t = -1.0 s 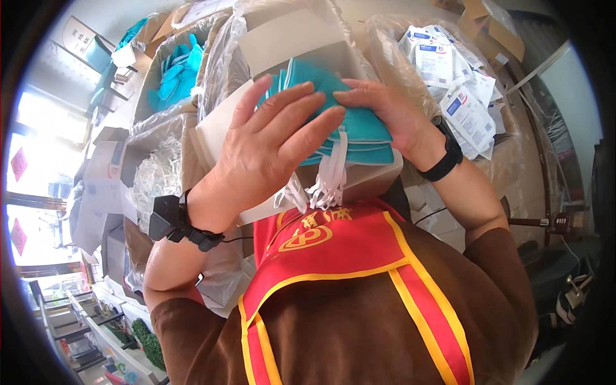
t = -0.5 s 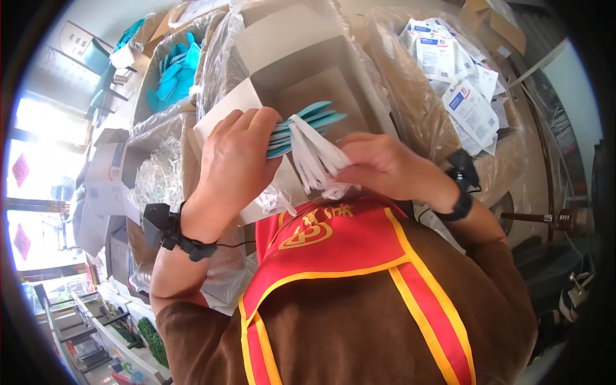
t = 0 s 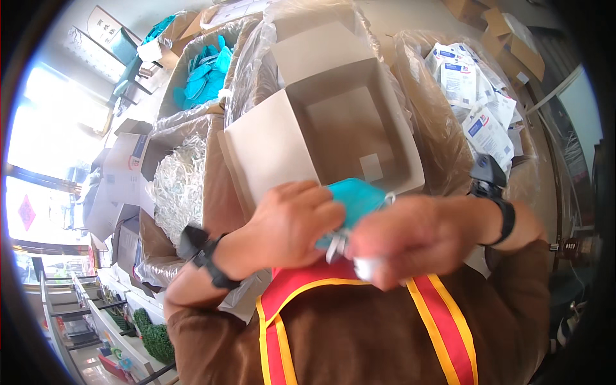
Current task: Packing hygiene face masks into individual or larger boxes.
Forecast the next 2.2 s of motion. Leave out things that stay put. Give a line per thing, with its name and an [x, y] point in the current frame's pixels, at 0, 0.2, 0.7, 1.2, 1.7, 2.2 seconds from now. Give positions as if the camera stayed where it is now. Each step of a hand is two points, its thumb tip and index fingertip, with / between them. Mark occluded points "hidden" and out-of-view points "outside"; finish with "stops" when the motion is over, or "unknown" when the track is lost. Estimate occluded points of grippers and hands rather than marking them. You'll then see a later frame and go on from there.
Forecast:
stack of teal face masks with white straps: [345, 207] [328, 255] [285, 133] [319, 181] [276, 242] [294, 128]
left hand: [327, 239]/[329, 222] [295, 279]/[296, 273] [270, 176]/[273, 158] [313, 202]/[312, 177] [247, 269]/[242, 257] [278, 171]/[272, 155]
right hand: [383, 286]/[385, 281] [439, 332]/[434, 322] [355, 140]/[343, 140] [354, 212]/[352, 200] [475, 275]/[467, 254] [338, 158]/[321, 154]

